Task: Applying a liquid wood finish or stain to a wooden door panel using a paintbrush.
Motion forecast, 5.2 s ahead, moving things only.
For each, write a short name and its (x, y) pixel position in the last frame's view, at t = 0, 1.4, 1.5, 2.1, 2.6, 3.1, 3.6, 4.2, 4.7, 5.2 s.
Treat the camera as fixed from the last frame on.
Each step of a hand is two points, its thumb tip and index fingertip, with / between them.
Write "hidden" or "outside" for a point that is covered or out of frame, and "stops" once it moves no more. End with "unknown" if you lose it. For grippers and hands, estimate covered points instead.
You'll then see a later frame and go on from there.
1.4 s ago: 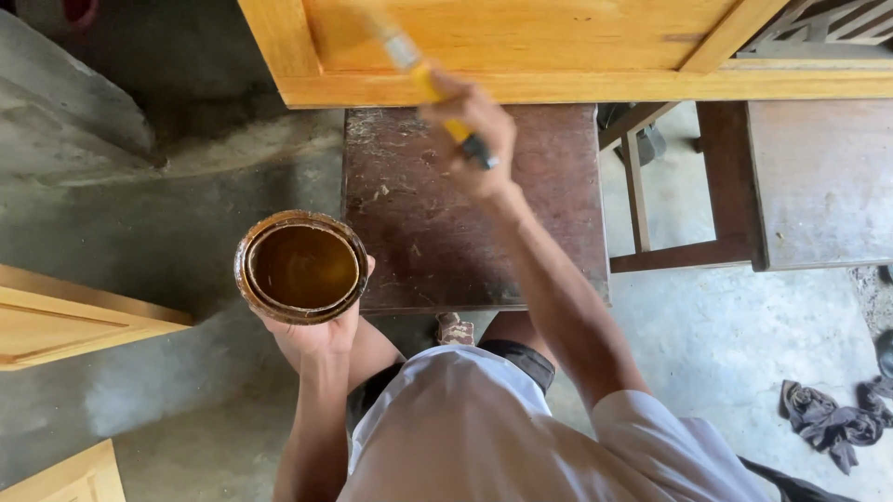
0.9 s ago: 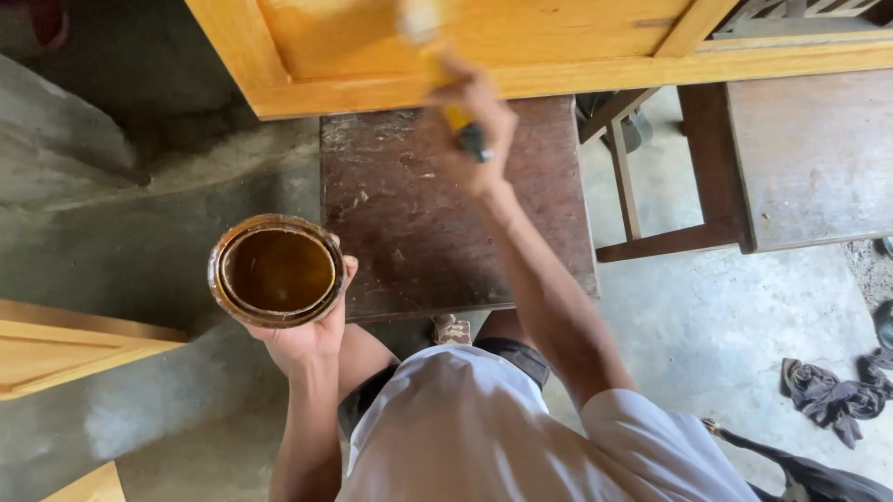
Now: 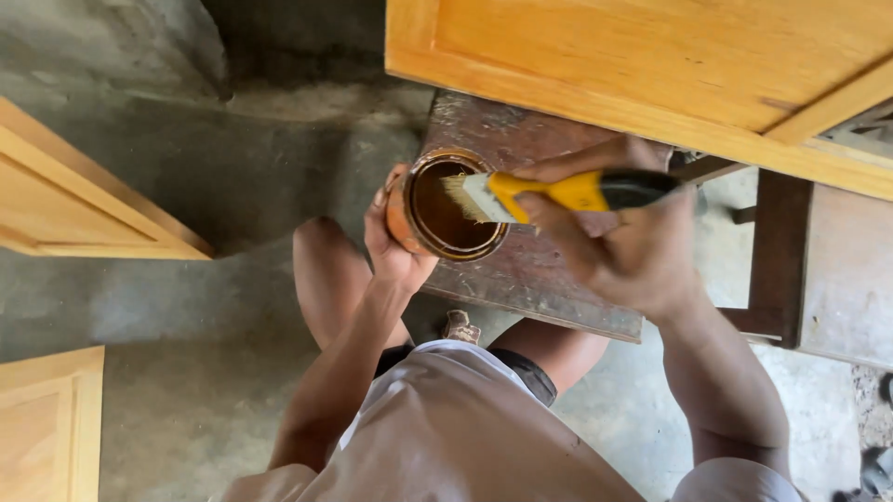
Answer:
open orange can of wood finish: (446, 206) (434, 199) (434, 202) (423, 207) (423, 206) (420, 204) (422, 207) (426, 206) (410, 205) (414, 207)
yellow and black handled paintbrush: (537, 194) (598, 9) (695, 27) (697, 71) (647, 69) (536, 57) (507, 58) (517, 31) (770, 130) (671, 115)
left hand: (382, 197)/(409, 180) (376, 187)/(404, 173) (376, 186)/(403, 174) (364, 194)/(388, 176) (364, 198)/(386, 177) (359, 197)/(384, 175) (364, 202)/(384, 179) (366, 209)/(394, 180) (353, 209)/(386, 173) (353, 203)/(382, 178)
right hand: (532, 199)/(548, 168) (607, 23)/(624, 29) (684, 35)/(691, 40) (672, 80)/(669, 81) (624, 86)/(617, 89) (519, 71)/(512, 79) (509, 78)/(506, 84) (506, 51)/(506, 59) (751, 145)/(725, 144) (660, 128)/(657, 125)

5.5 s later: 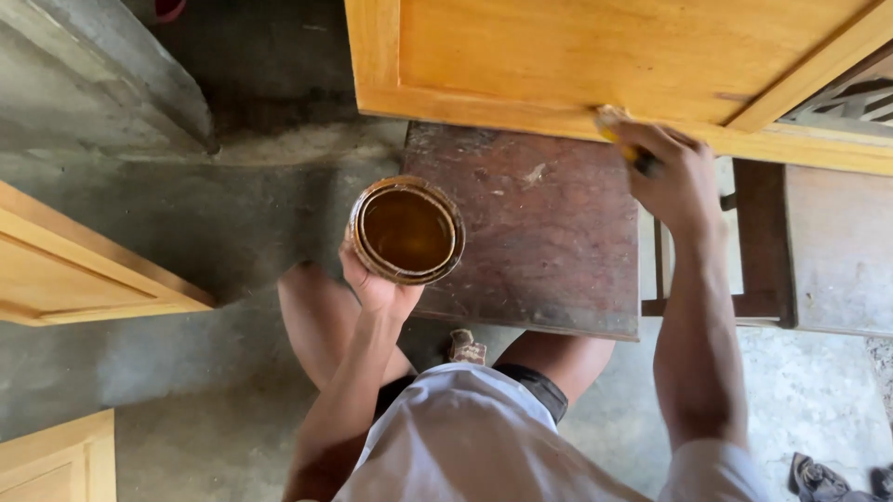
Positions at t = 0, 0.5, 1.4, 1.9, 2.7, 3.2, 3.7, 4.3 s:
open orange can of wood finish: (406, 231) (405, 232) (425, 233) (425, 244) (421, 228) (418, 233) (412, 237) (413, 238)
yellow and black handled paintbrush: (624, 138) (447, 81) (645, 195) (440, 220) (529, 160) (663, 25) outside (473, 17)
left hand: (350, 237)/(379, 198) (347, 243)/(379, 206) (360, 229)/(401, 202) (363, 237)/(392, 206) (358, 225)/(380, 200) (353, 231)/(378, 208) (349, 232)/(385, 206) (348, 235)/(387, 209)
right hand: (644, 154)/(620, 135) (449, 88)/(449, 67) (676, 214)/(666, 199) (432, 234)/(433, 216) (550, 158)/(549, 153) (658, 63)/(677, 40) (472, 9)/(477, 1) (473, 37)/(472, 36)

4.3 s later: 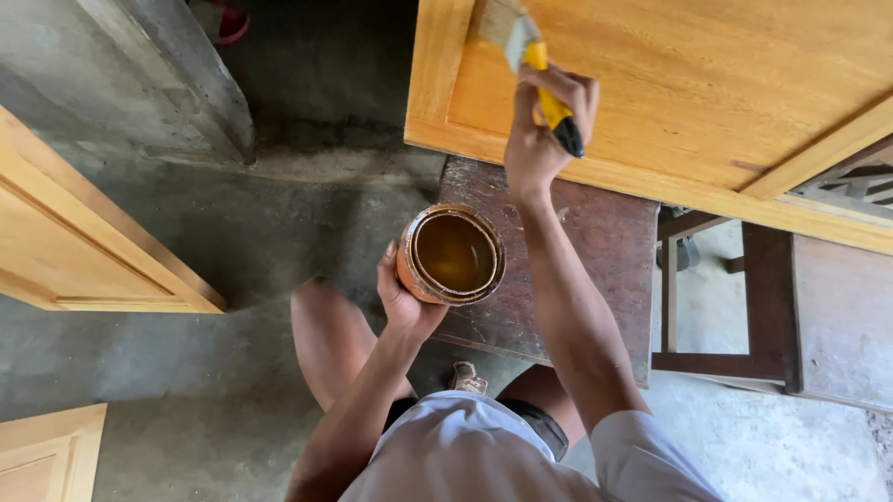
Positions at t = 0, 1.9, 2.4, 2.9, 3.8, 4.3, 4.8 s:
yellow and black handled paintbrush: (537, 64) (635, 12) (609, 30) (586, 46) (749, 189) (540, 82) outside
right hand: (533, 81)/(536, 80) outside unknown

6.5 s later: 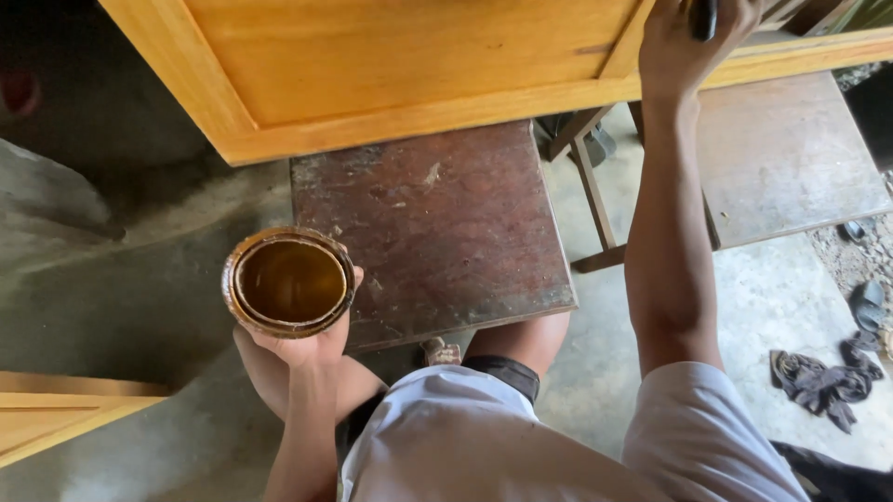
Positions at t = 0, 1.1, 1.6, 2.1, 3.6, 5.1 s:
open orange can of wood finish: (289, 283) (307, 279) (298, 279) (292, 283) (275, 316) (257, 269)
yellow and black handled paintbrush: (702, 14) (466, 96) (424, 150) (607, 129) (265, 298) (358, 273)
left hand: (268, 284)/(311, 236) (238, 299)/(273, 254) (243, 309)/(271, 256) (245, 299)/(274, 254) (206, 337)/(214, 296) (191, 305)/(209, 261)
right hand: outside (464, 106)/(460, 88) (439, 148)/(420, 163) (589, 125)/(618, 145) (266, 319)/(247, 292) (369, 303)/(362, 296)

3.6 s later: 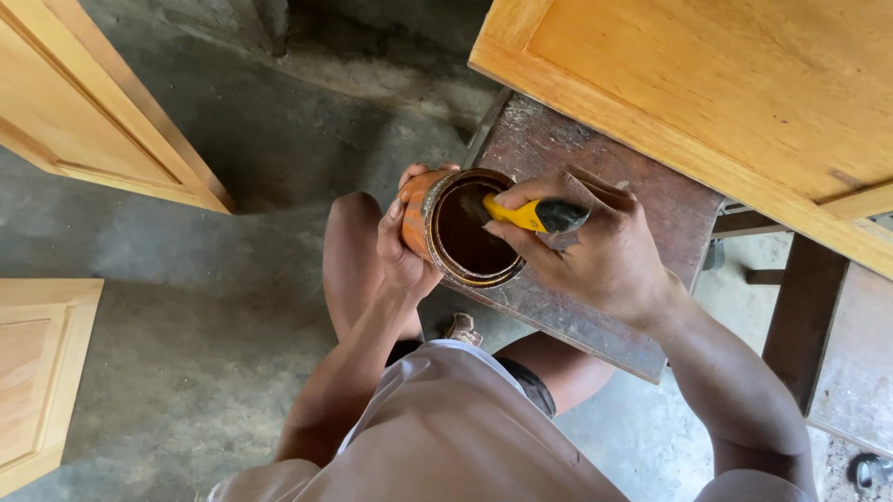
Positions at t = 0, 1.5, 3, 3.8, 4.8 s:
open orange can of wood finish: (463, 226) (450, 173) (348, 176) (391, 179) (485, 196)
yellow and black handled paintbrush: (513, 212) (549, 238) (465, 108) (622, 179) (655, 203)
left hand: (402, 204)/(425, 174) (387, 166)/(420, 139) (263, 159)/(308, 135) (317, 158)/(366, 143) (433, 198)/(464, 180)
right hand: (493, 228)/(508, 197) (545, 269)/(535, 258) (457, 140)/(476, 106) (606, 220)/(629, 177) (642, 231)/(664, 218)

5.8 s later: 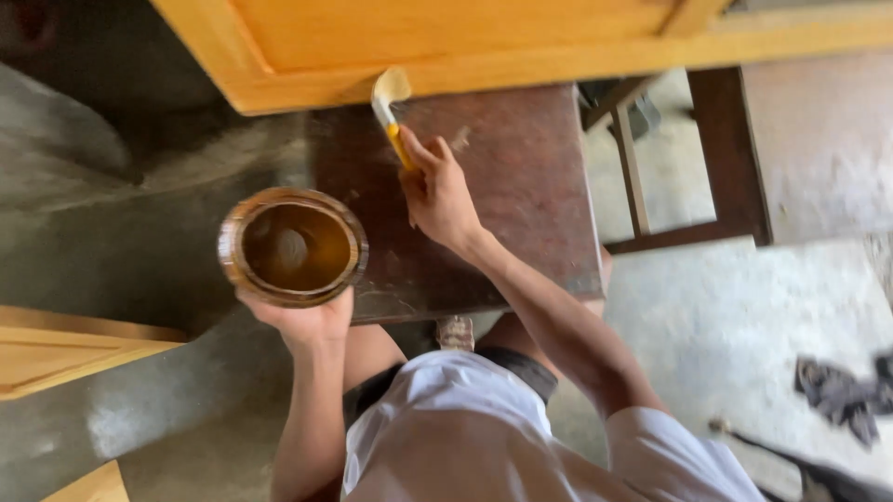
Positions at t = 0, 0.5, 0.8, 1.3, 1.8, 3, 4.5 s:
open orange can of wood finish: (293, 248) (301, 248) (305, 257) (320, 274) (312, 252) (301, 250) (292, 303)
yellow and black handled paintbrush: (396, 134) (543, 111) (465, 174) (312, 251) (377, 194) (373, 136) (135, 0)
left hand: (239, 271)/(266, 228) (227, 271)/(251, 234) (229, 279)/(255, 248) (246, 278)/(262, 234) (235, 269)/(259, 235) (238, 260)/(250, 241) (219, 319)/(242, 282)
right hand: (411, 171)/(401, 125) (553, 144)/(551, 104) (499, 171)/(531, 145) (317, 260)/(323, 221) (410, 131)/(429, 125) (365, 123)/(364, 107) (157, 7)/outside

